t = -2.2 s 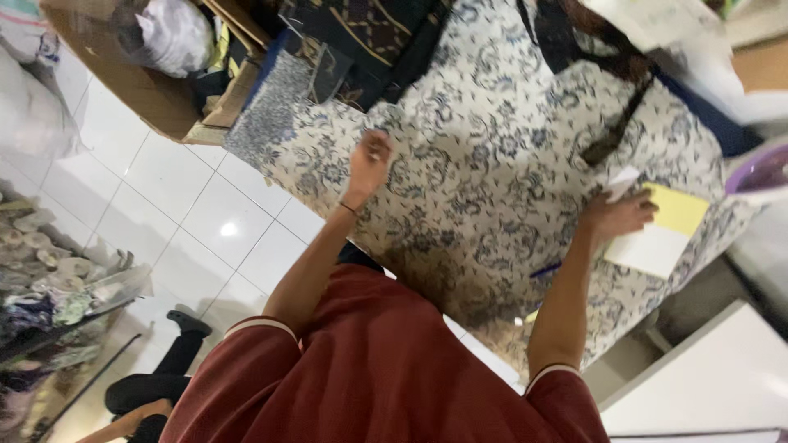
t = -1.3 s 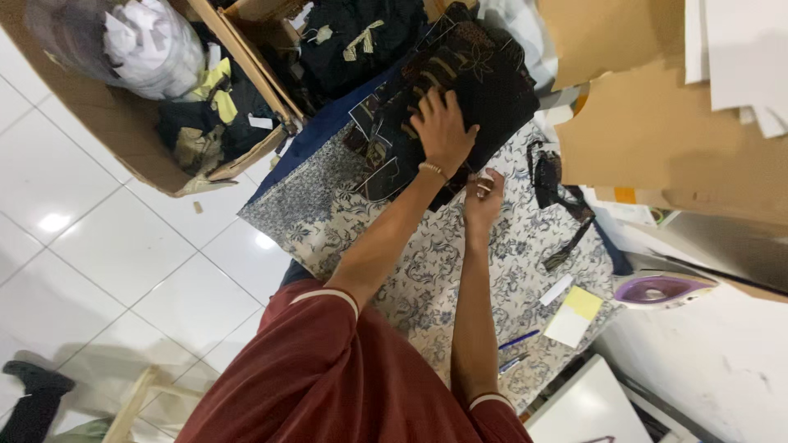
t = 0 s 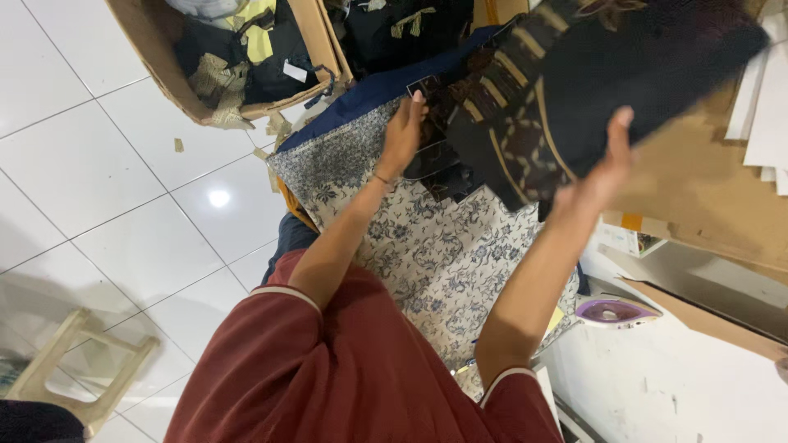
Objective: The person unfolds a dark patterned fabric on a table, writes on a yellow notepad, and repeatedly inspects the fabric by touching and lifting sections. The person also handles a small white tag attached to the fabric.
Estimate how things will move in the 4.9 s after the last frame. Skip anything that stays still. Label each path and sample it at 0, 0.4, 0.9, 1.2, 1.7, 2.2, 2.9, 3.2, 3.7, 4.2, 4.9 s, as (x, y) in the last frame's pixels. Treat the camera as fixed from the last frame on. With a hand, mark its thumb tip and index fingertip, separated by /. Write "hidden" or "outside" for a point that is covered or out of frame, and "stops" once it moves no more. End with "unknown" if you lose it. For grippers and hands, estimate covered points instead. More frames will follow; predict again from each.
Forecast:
dark patterned fabric panel: (591, 98) (436, 249) (428, 269) (427, 255) (415, 269) (447, 349) (428, 320) (413, 301) (445, 289) (449, 259) (441, 273)
left hand: (423, 96)/(428, 103) (392, 193)/(409, 171) (406, 236)/(403, 219) (400, 241)/(384, 214) (398, 253)/(397, 241) (426, 354)/(431, 329) (399, 294)/(405, 268) (376, 232)/(362, 222) (293, 176)/(273, 161) (314, 236)/(314, 232) (303, 269)/(298, 250)
right hand: (616, 120)/(615, 106) (471, 272)/(474, 259) (437, 293)/(453, 295) (402, 247)/(426, 247) (402, 248)/(409, 256) (476, 403)/(482, 400) (428, 360)/(461, 371) (422, 334)/(424, 333) (522, 309)/(542, 303) (560, 272)/(562, 265) (498, 274)/(526, 272)

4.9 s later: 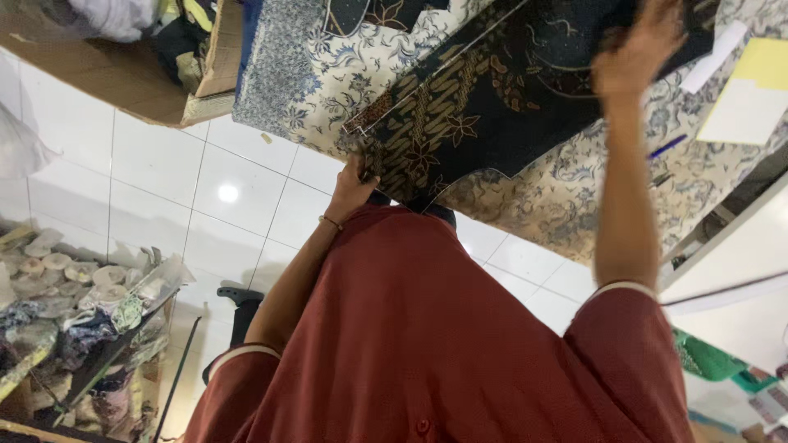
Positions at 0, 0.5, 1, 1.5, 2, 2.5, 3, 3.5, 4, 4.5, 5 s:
dark patterned fabric panel: (511, 86) (494, 96) (463, 110) (472, 91) (456, 111) stops
yellow and white label sheet: (749, 92) (749, 92) (749, 92) (749, 92) (684, 97) (572, 159) (537, 163) (583, 161) (621, 177) (638, 154) (637, 145)
blue ballpoint pen: (665, 148) (665, 148) (665, 148) (665, 148) (665, 148) (665, 148) outside outside outside (787, 168) (733, 134)
left hand: (378, 179)/(363, 164) (383, 169)/(365, 152) (375, 172)/(362, 160) (366, 155)/(351, 137) (499, 182)/(487, 168) (554, 156)/(534, 141) (512, 170)/(503, 168) (559, 152)/(549, 151) (582, 162)/(595, 153) (591, 172)/(612, 149) (586, 172)/(605, 149)
right hand: (611, 40)/(656, 4) (430, 156)/(446, 126) (549, 165)/(564, 152) (691, 150)/(714, 148) (718, 92)/(730, 97) (615, 174)/(617, 161) (623, 121)/(626, 123) (669, 203)/(671, 205) (641, 186)/(633, 187) (651, 175)/(635, 175) (626, 165)/(626, 167)

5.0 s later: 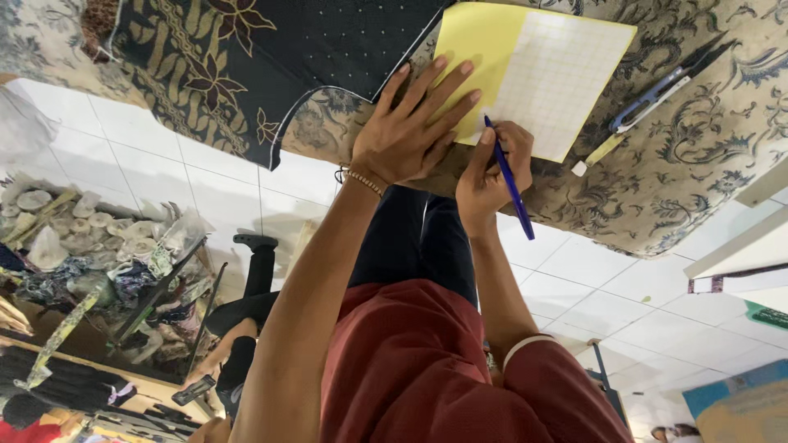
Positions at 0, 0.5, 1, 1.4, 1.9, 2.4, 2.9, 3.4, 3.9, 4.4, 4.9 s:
yellow and white label sheet: (532, 76) (528, 80) (528, 70) (531, 68) (534, 65) (531, 62) (530, 60) (531, 59) (529, 61) (522, 56) (506, 64)
blue ballpoint pen: (508, 176) (498, 174) (498, 174) (499, 170) (504, 174) (500, 179) (492, 177) (497, 180) (494, 183) (513, 180) (559, 77)
left hand: (456, 132)/(477, 92) (452, 134)/(471, 93) (450, 128)/(470, 84) (449, 126)/(471, 82) (447, 124)/(472, 81) (447, 122)/(472, 80) (446, 121)/(471, 79) (446, 120)/(472, 79) (445, 122)/(468, 81) (444, 123)/(467, 79) (447, 134)/(464, 87)
right hand: (492, 129)/(493, 132) (484, 125)/(489, 128) (481, 128)/(484, 129) (482, 123)/(487, 125) (481, 127)/(485, 131) (477, 131)/(482, 136) (470, 133)/(475, 137) (470, 136)/(477, 142) (468, 138)/(474, 143) (489, 133)/(488, 142) (530, 23)/(530, 33)

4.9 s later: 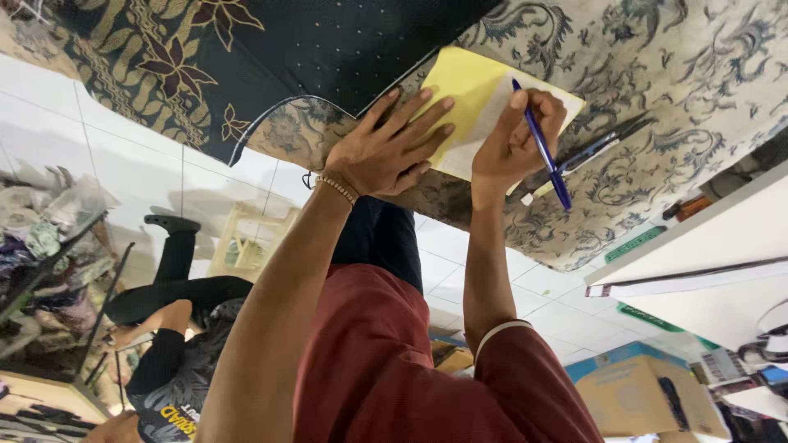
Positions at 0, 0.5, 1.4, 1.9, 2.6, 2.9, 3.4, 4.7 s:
blue ballpoint pen: (542, 144) (532, 147) (531, 153) (531, 161) (529, 160) (528, 159) (529, 162) (516, 170)
right hand: (524, 93)/(522, 98) (520, 98)/(519, 105) (517, 103)/(518, 109) (513, 110)/(513, 113) (512, 110)/(512, 115) (512, 110)/(512, 114) (509, 115)/(511, 118) (501, 123)/(501, 126)

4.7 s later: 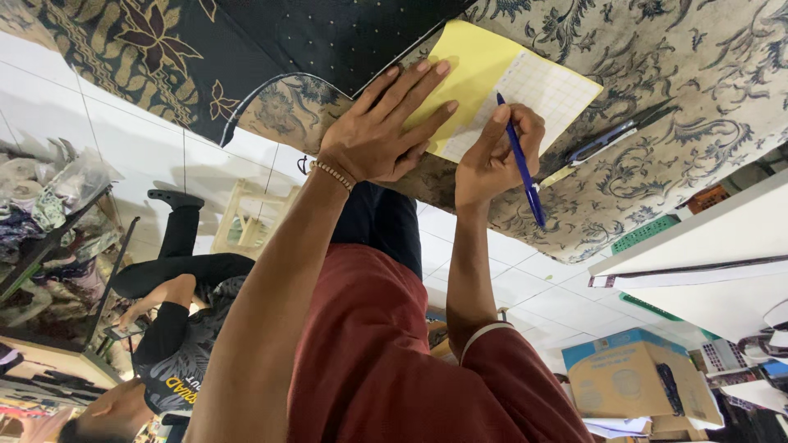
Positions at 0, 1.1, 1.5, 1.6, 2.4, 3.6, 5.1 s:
yellow and white label sheet: (505, 96) (505, 93) (506, 93) (505, 92) (506, 89) (507, 83) (507, 78)
blue ballpoint pen: (521, 160) (517, 166) (517, 167) (514, 163) (512, 169) (509, 170) (500, 180)
left hand: (428, 142)/(455, 100) (430, 139)/(454, 98) (430, 137)/(454, 98) (430, 138)/(454, 98) (431, 135)/(455, 93) (428, 129)/(454, 86) (425, 125)/(449, 84)
right hand: (505, 109)/(505, 111) (501, 112)/(500, 116) (501, 108)/(500, 113) (501, 108)/(501, 113) (496, 113)/(496, 117) (490, 113)/(491, 118) (484, 117)/(486, 123)

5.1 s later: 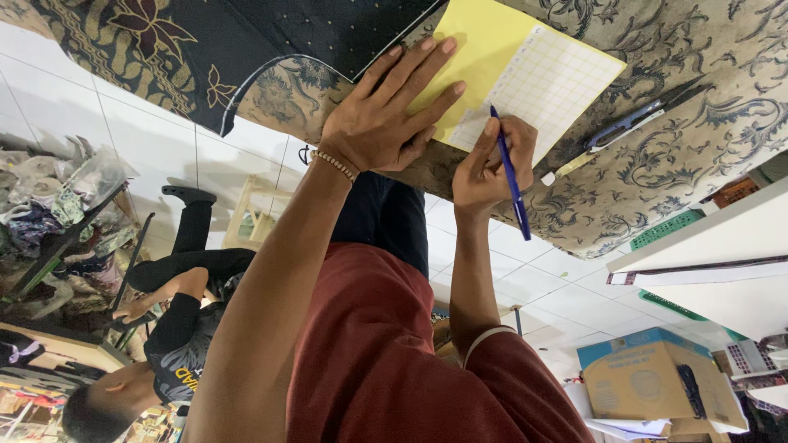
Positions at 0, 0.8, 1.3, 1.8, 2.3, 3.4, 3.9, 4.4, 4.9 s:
yellow and white label sheet: (520, 78) (520, 74) (519, 73) (523, 73) (518, 66) (506, 113) (428, 59) (212, 256) (99, 211)
blue ballpoint pen: (511, 172) (505, 177) (504, 177) (506, 177) (516, 211) outside stops
left hand: (435, 124)/(461, 82) (434, 122)/(457, 81) (434, 122)/(460, 80) (435, 121)/(458, 81) (424, 114)/(451, 72) (447, 117)/(419, 58) (396, 93)/(391, 53) (201, 264)/(202, 234) (69, 202)/(62, 156)
right hand: (495, 116)/(497, 122) (490, 122)/(492, 125) (489, 122)/(492, 124) (491, 121)/(494, 127) (500, 128)/(499, 128) (473, 265)/(494, 255) (450, 282)/(461, 273) (202, 246)/(183, 187) (70, 221)/(64, 177)

